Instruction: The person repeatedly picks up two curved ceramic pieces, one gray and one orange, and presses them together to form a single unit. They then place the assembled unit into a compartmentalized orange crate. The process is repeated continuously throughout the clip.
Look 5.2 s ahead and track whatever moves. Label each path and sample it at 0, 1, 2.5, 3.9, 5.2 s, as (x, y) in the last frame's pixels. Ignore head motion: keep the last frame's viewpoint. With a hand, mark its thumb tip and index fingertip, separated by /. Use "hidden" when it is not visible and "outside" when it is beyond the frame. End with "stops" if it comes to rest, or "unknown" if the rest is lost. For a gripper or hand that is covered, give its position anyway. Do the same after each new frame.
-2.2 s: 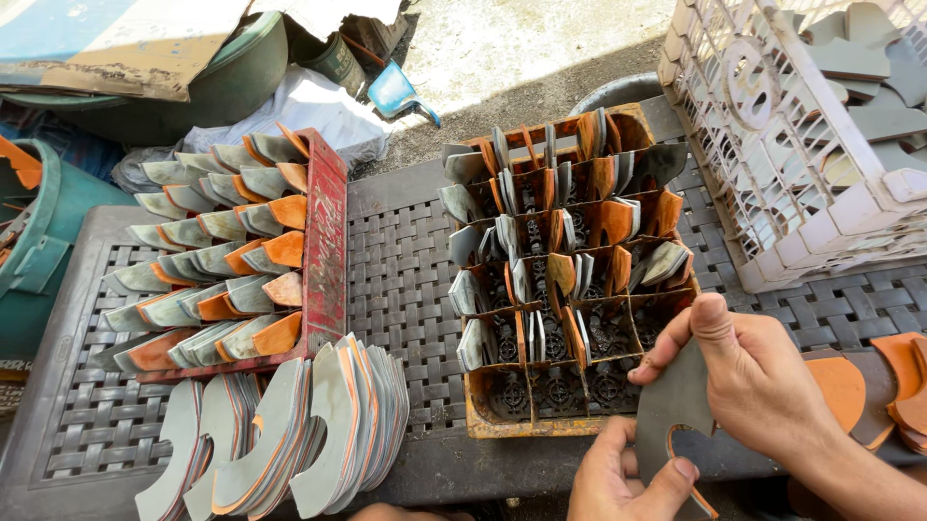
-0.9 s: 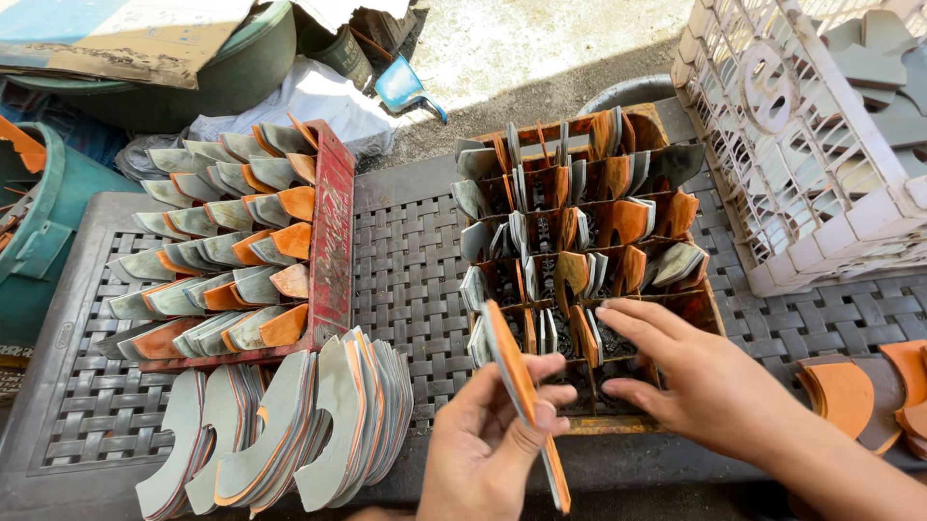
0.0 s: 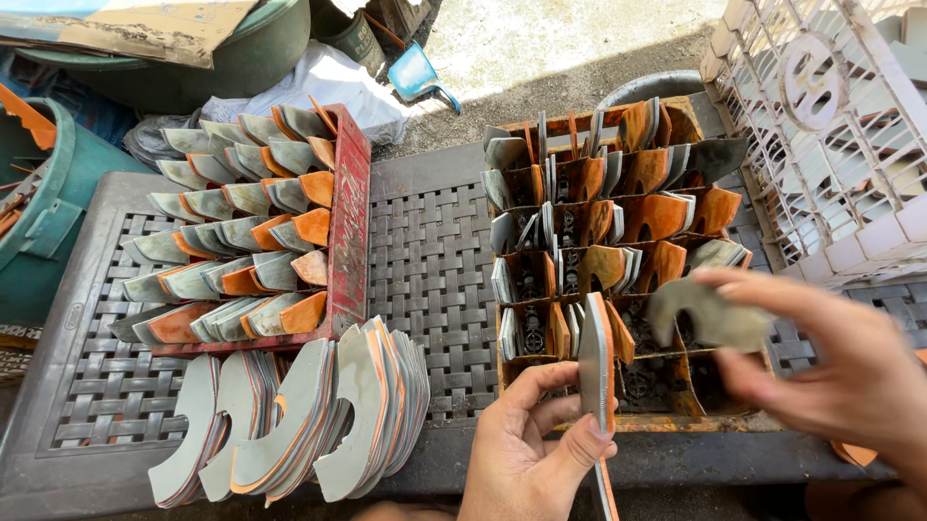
gray and orange curved piece stack: (597, 391) (677, 397) (682, 397) (699, 416) (698, 429)
gray curved piece: (710, 311) (692, 391) (690, 395) (707, 417) (705, 431)
left hand: (607, 416)/(597, 376) (694, 425)/(673, 398) (696, 454)/(680, 416) (711, 473)/(702, 465) (720, 476)/(706, 435)
right hand: (727, 361)/(723, 286) (713, 395)/(690, 340) (697, 433)/(673, 305) (730, 289)/(702, 375) (693, 348)/(680, 361)

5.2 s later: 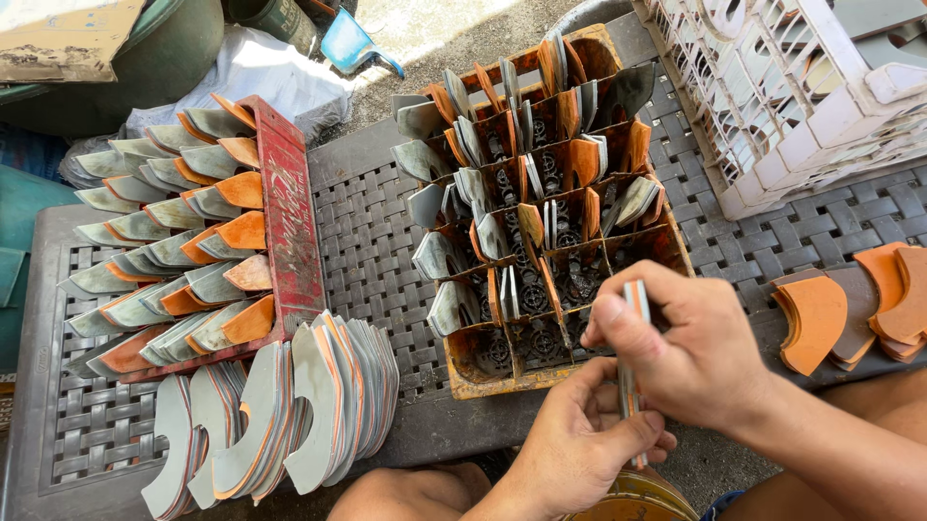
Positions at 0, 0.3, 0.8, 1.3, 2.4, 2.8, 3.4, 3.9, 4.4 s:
gray and orange curved piece stack: (632, 376) (674, 361) (657, 344) (655, 380) (668, 396) (623, 414) hidden hidden hidden
gray curved piece: (640, 376) (674, 361) (657, 344) (658, 380) (668, 396) (630, 417) hidden hidden hidden
left hand: (660, 418)/(651, 379) (604, 418)/(666, 416) (577, 400)/(640, 453) (667, 405)/(681, 439) (606, 379)/(669, 408) (594, 368)/(638, 447) outside/(647, 505) (485, 365)/(470, 338) (511, 377)/(495, 311)
right hand: (607, 298)/(603, 313) (716, 231)/(652, 288) (738, 212)/(654, 332) (785, 200)/(689, 309) (770, 237)/(732, 358) (697, 389)/(662, 351) (664, 304)/(667, 283) (525, 351)/(513, 285) (524, 335)/(508, 284)

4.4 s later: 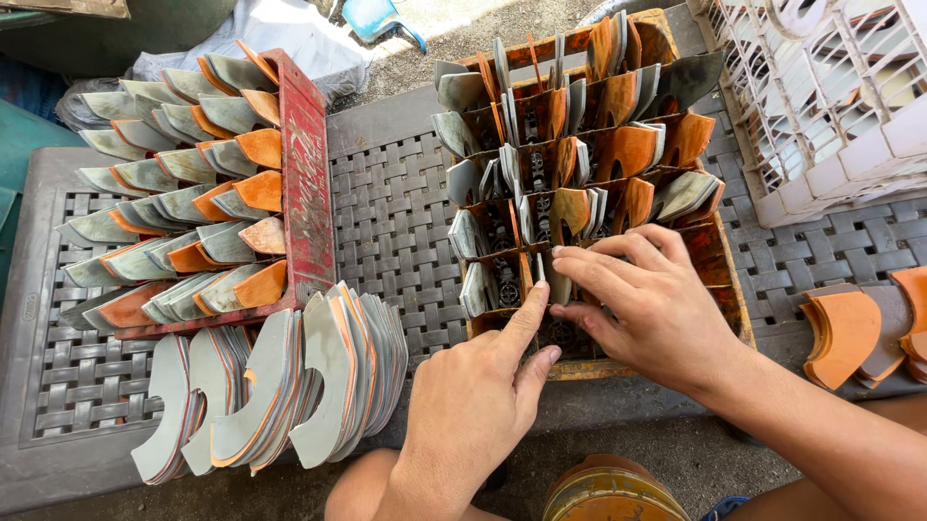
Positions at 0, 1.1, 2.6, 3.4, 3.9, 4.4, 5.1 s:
gray curved piece: (542, 271) (538, 290) (535, 300) (616, 327) (647, 337) (653, 342) (480, 284)
orange curved piece: hidden (592, 287) (705, 250) (718, 298) (674, 337) (674, 343) (470, 290)
left hand: (553, 358)/(540, 288) (540, 319)/(524, 267) (543, 326)/(533, 290) (612, 358)/(598, 316) (653, 369)/(638, 329) (656, 380)/(644, 336) (475, 326)/(466, 272)
right hand: (568, 315)/(560, 260) (591, 320)/(578, 260) (695, 270)/(730, 210) (718, 301)/(700, 203) (681, 328)/(652, 270) (682, 318)/(650, 252) (591, 145)/(648, 97)

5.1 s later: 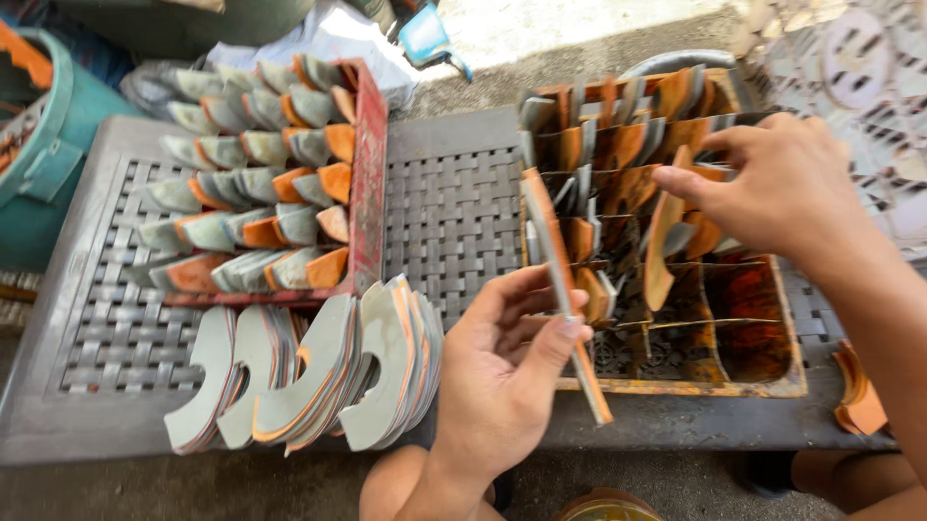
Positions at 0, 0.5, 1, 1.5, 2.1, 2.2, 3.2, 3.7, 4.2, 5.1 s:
gray curved piece: (558, 289) (540, 288) (549, 291) (567, 297) (567, 300) (567, 299) (673, 362) (671, 364) (710, 367) (667, 338)
orange curved piece: (566, 289) (549, 288) (558, 292) (576, 298) (576, 301) (575, 300) (683, 363) (678, 364) (717, 368) (685, 348)
yellowish orange curved piece: (665, 232) (669, 240) (682, 189) (644, 222) (627, 227) stops
left hand: (574, 320)/(559, 274) (557, 318)/(543, 271) (566, 314)/(550, 273) (579, 324)/(562, 277) (582, 325)/(565, 280) (582, 324)/(565, 279) (680, 382)/(670, 345) (679, 372)/(669, 354) (723, 409)/(729, 388) (689, 396)/(720, 385)
right hand: (662, 183)/(716, 149) (668, 219)/(701, 201) (709, 191)/(719, 163) (627, 224)/(667, 205) (600, 235)/(640, 201) (619, 229)/(652, 190) (700, 372)/(670, 305) (691, 368)/(668, 268) (725, 379)/(714, 251) (811, 306)/(795, 301)

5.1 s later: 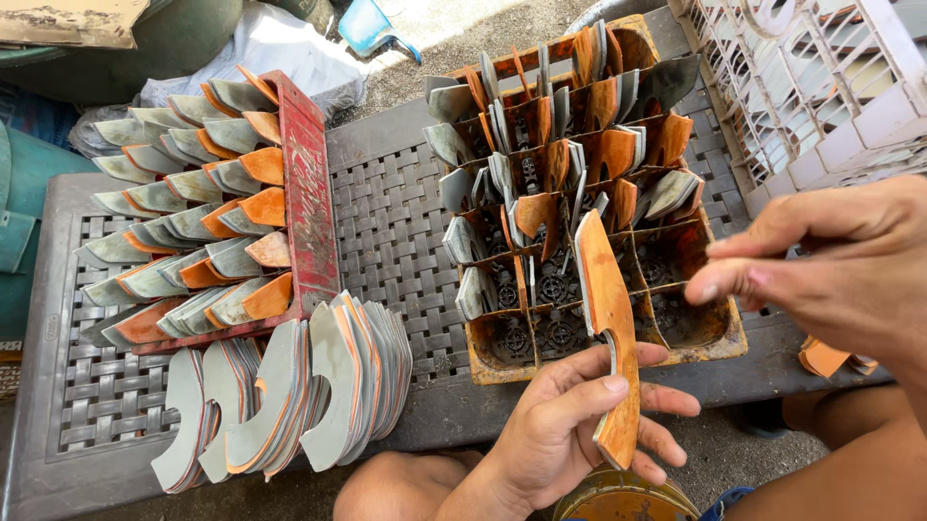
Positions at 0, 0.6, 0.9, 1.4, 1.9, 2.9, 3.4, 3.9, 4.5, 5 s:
gray curved piece: (591, 318) (579, 314) (593, 321) (595, 322) (598, 325) (627, 336) (626, 350) (633, 345) (647, 329) (653, 341)
orange curved piece: (610, 326) (596, 317) (608, 321) (610, 323) (611, 325) (635, 336) (637, 349) (641, 345) (694, 315) (691, 322)
left hand: (614, 378)/(653, 357) (604, 365)/(643, 337) (613, 369)/(649, 343) (614, 371)/(648, 344) (615, 372)/(647, 347) (636, 383)/(650, 363) (631, 386)/(642, 374) (641, 389)/(657, 362) (645, 388)/(637, 355) (657, 400)/(651, 372)
right hand: (728, 260)/(711, 258) (719, 291)/(697, 279) (714, 281)/(711, 291) (736, 273)/(736, 274) (768, 271)/(768, 255) (641, 349)/(621, 229) (627, 361)/(616, 225) (634, 355)/(620, 223) (665, 358)/(604, 293) (673, 368)/(623, 321)

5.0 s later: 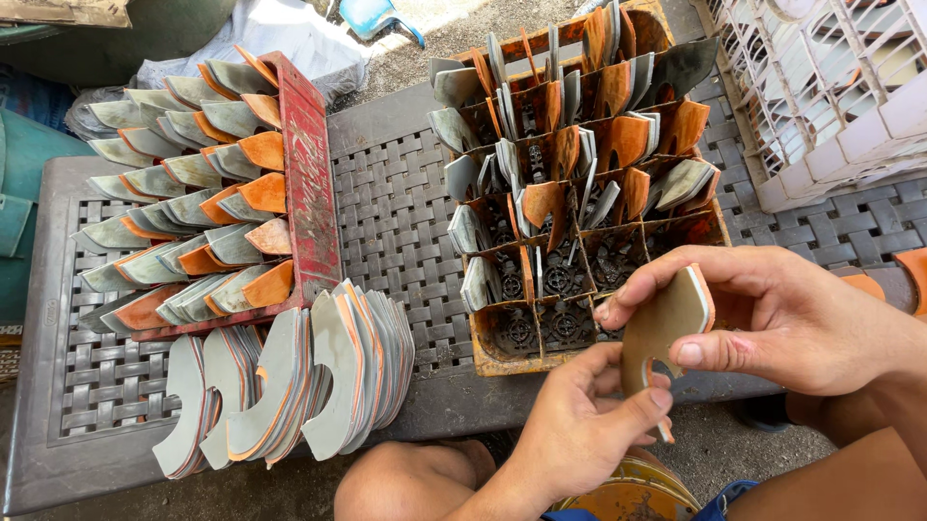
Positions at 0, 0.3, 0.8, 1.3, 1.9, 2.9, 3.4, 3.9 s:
gray curved piece: (663, 330) (652, 370) (451, 354) (483, 331) (604, 356) (611, 375) stops
orange curved piece: (704, 311) (673, 362) (458, 345) (494, 330) (612, 356) (618, 375) stops
gray curved piece: (539, 271) (539, 271) (539, 271) (576, 259) (632, 356) (625, 375) stops
left hand: (666, 390)/(659, 362) (663, 413)/(637, 352) (482, 352)/(464, 305) (500, 352)/(474, 296) (611, 379)/(609, 327) (625, 390)/(620, 339) (623, 383)/(630, 351) (623, 388)/(639, 338)
right hand: (686, 357)/(634, 309) (674, 398)/(603, 315) (545, 326)/(538, 251) (592, 301)/(586, 229) (641, 343)/(609, 289) (623, 347)/(600, 300) (633, 383)/(592, 240) (637, 369)/(605, 233)

